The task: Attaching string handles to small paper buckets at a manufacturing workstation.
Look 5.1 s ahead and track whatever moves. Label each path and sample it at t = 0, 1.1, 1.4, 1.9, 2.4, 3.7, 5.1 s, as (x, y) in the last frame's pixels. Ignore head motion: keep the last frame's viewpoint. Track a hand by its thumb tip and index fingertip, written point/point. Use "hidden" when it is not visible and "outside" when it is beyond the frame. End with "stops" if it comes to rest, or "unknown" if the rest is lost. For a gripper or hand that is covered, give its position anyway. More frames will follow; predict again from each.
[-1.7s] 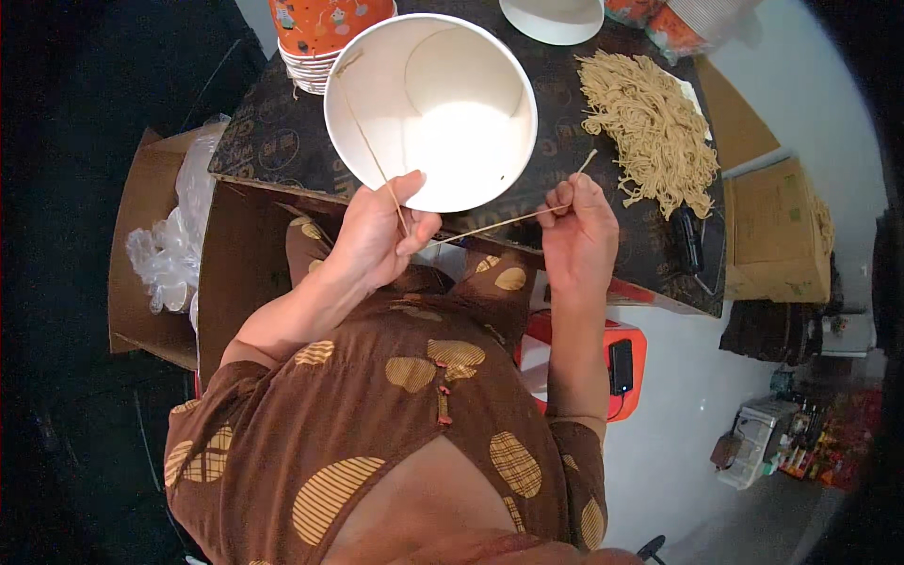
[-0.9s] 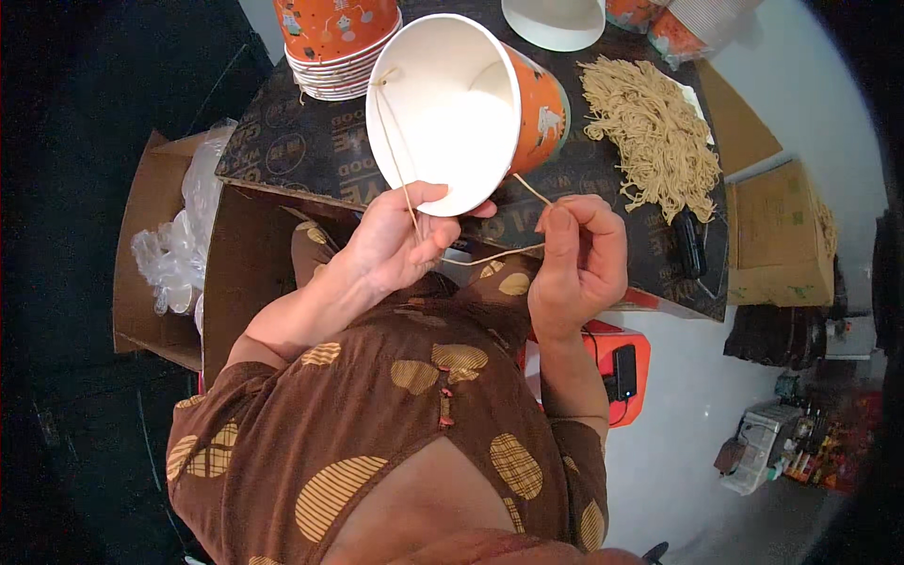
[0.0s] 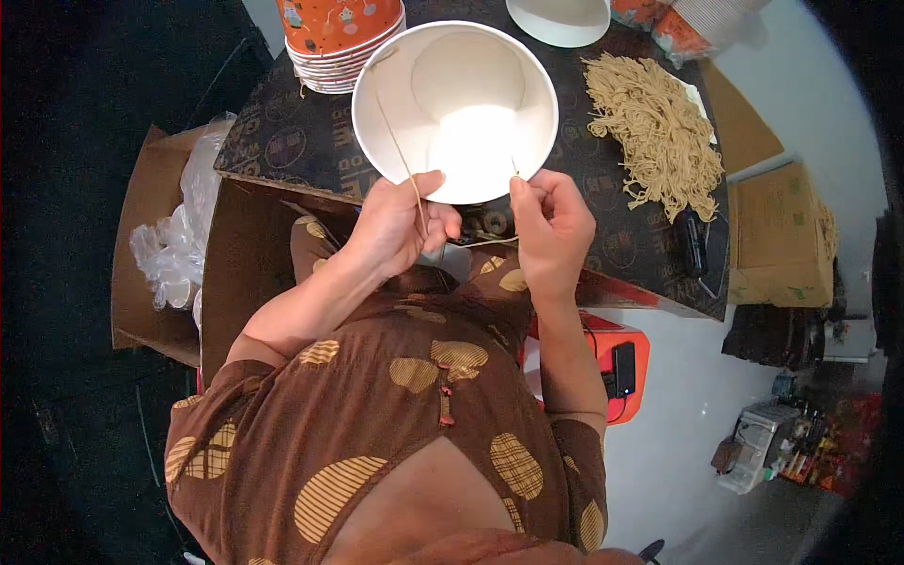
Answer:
orange paper bucket: (455, 113) (441, 116) (446, 113) (453, 109) (454, 109) (476, 110) (472, 110)
left hand: (436, 170)/(455, 179) (490, 175)/(490, 174) (499, 170)/(492, 170) (487, 152)/(484, 161) (502, 162)/(485, 167) (499, 190)/(495, 196) (490, 191)/(493, 188)
right hand: (519, 183)/(521, 184) (505, 183)/(511, 195) (504, 183)/(511, 193) (505, 179)/(509, 188) (502, 180)/(504, 184) (525, 196)/(522, 203) (506, 190)/(508, 173)

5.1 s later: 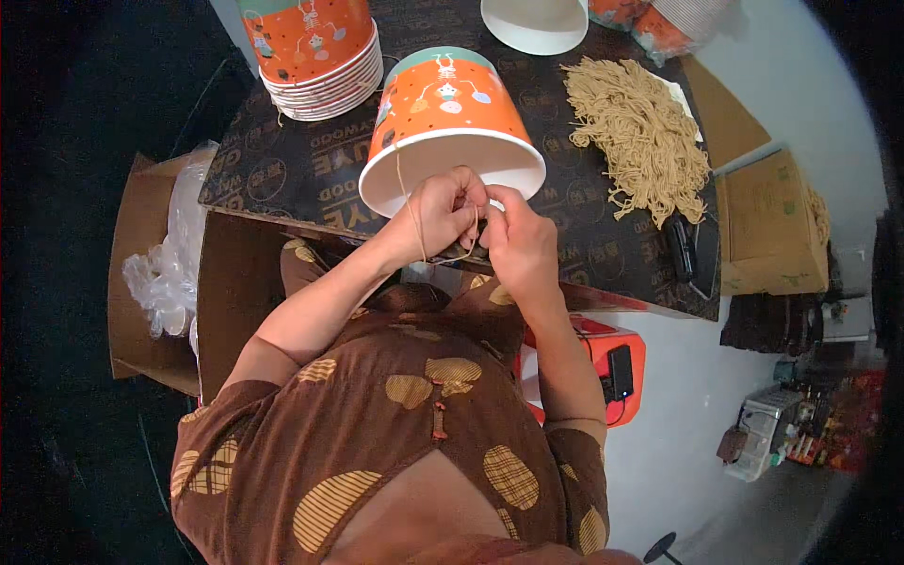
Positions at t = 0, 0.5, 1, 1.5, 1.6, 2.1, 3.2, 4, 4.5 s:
tan string: (425, 257) (429, 250) (430, 240) (428, 246) (429, 246) (431, 255) (428, 250) (448, 242) (449, 239)
right hand: (489, 209)/(490, 192) (492, 208)/(501, 207) (489, 223)/(488, 214) (496, 205)/(501, 192) (495, 205)/(501, 192) (493, 211)/(494, 189) (491, 234)/(496, 225) (500, 228)/(504, 218) (491, 209)/(494, 184)

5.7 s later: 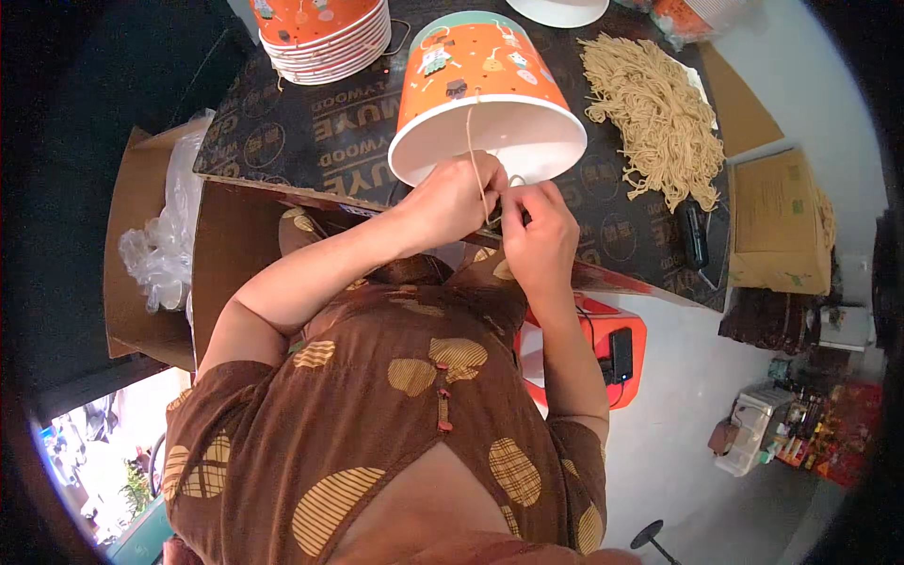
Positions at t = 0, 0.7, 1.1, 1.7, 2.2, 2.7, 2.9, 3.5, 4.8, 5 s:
left hand: (492, 191)/(493, 190) (491, 182)/(486, 185) (491, 187)/(487, 193) (495, 174)/(502, 180) (480, 190)/(479, 184) (479, 195)/(477, 190) (478, 193)/(476, 191) (475, 191)/(477, 184) (476, 181)/(472, 180) (473, 178)/(469, 178)
right hand: (509, 198)/(515, 198) (533, 210)/(548, 212) (507, 208)/(524, 184) (505, 195)/(508, 193) (504, 191)/(506, 194) (499, 191)/(503, 188) (494, 202)/(500, 195) (499, 197)/(499, 194) (496, 203)/(503, 203) (495, 212)/(503, 215)

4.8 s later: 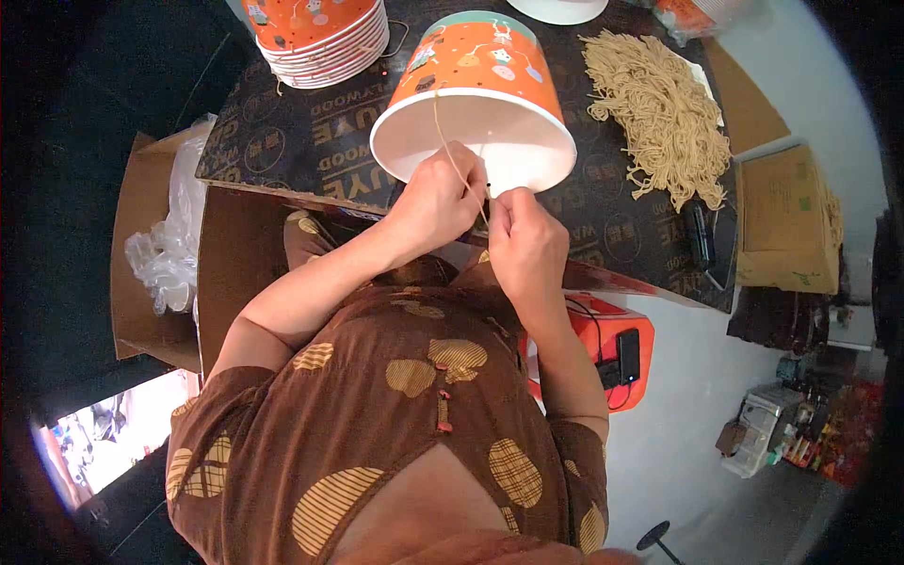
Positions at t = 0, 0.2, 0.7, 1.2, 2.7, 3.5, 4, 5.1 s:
orange paper bucket: (475, 102) (472, 103) (485, 106) (397, 210) outside outside stops
orange paper bucket: hidden hidden hidden outside outside outside outside (493, 42)
left hand: (477, 182)/(473, 181) (474, 180)/(469, 179) (448, 189)/(458, 182) (288, 193)/(294, 74) unknown
right hand: (497, 204)/(504, 204) (496, 214)/(504, 217) (532, 220)/(549, 230) (486, 210)/(499, 168) (597, 191)/(596, 182) (585, 194)/(588, 186) (576, 197)/(582, 188) (640, 203)/(642, 199)

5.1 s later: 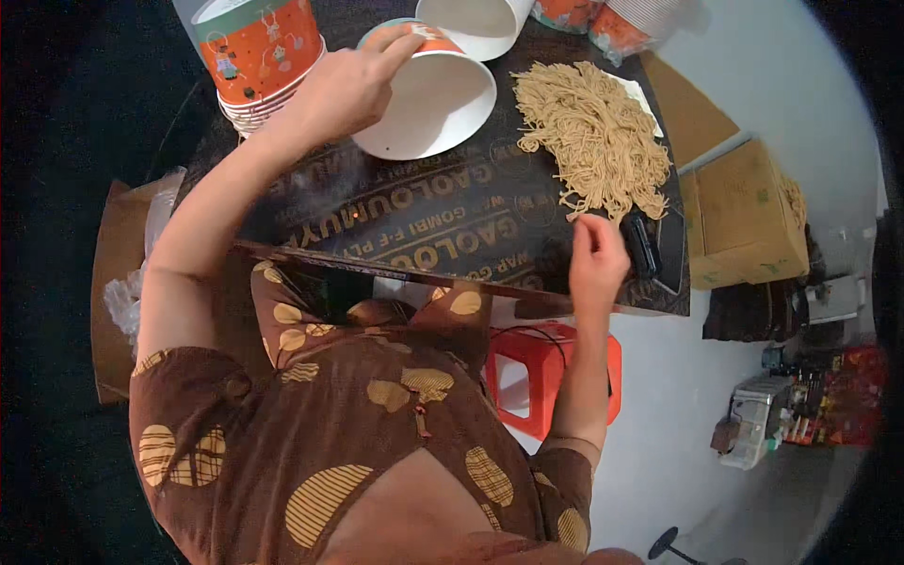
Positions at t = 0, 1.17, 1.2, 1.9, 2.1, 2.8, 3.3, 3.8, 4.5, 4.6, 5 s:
orange paper bucket: (424, 92) (397, 106) (396, 106) (406, 103) (411, 101) (406, 99) (422, 110) (424, 112) (410, 125) (410, 129) (386, 140)
tan string: hidden hidden hidden (563, 194) (507, 210) (512, 210) (521, 199) (521, 199) (519, 200) (518, 201) (515, 208)
left hand: (378, 78)/(419, 36) (329, 139)/(331, 89) (329, 141)/(331, 90) (349, 139)/(330, 121) (358, 135)/(333, 140) (374, 167)/(390, 175) (385, 181)/(398, 199) (387, 184)/(401, 199) (379, 191)/(400, 210) (380, 193)/(397, 219) (403, 221)/(407, 217)
right hand: (580, 225)/(581, 221) (603, 204)/(599, 195) (599, 201)/(595, 192) (577, 186)/(577, 184) (519, 207)/(521, 203) (450, 234)/(446, 235) (452, 201)/(451, 216) (449, 198)/(448, 213) (447, 200)/(444, 221) stops

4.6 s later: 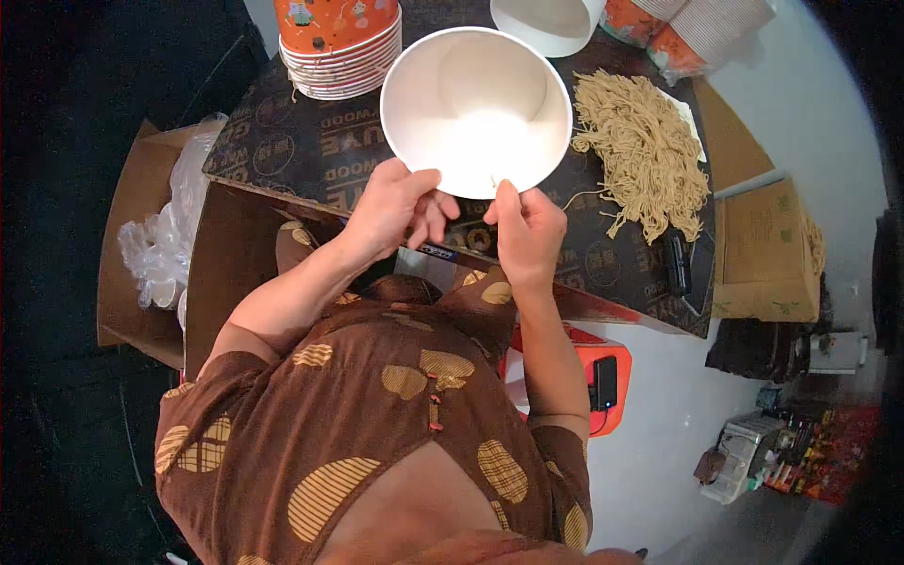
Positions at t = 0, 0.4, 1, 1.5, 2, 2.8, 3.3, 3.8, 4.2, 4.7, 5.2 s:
orange paper bucket: (476, 112) (445, 118) (443, 118) (444, 119) (444, 118) (464, 120) (461, 120) (455, 121) (444, 120) stops
tan string: (571, 201) (564, 206) (567, 196) (566, 192) (567, 197) (577, 222) (467, 237) (465, 239) stops
left hand: (438, 168)/(450, 198) (459, 200)/(462, 197) (463, 186)/(457, 189) (477, 169)/(479, 182) (477, 170)/(478, 184) (486, 193)/(485, 194) (489, 191)/(484, 193) (479, 196)/(474, 199) (471, 201)/(469, 198) (469, 196)/(472, 190) (466, 196)/(464, 186)
right hand: (504, 186)/(495, 210) (495, 187)/(487, 209) (499, 179)/(504, 197) (497, 183)/(503, 198) (496, 183)/(503, 201) (496, 208)/(502, 216) (505, 205)/(505, 185) (488, 201)/(488, 205) (487, 212)/(490, 213) (486, 195)/(489, 188) (485, 200)/(480, 179)

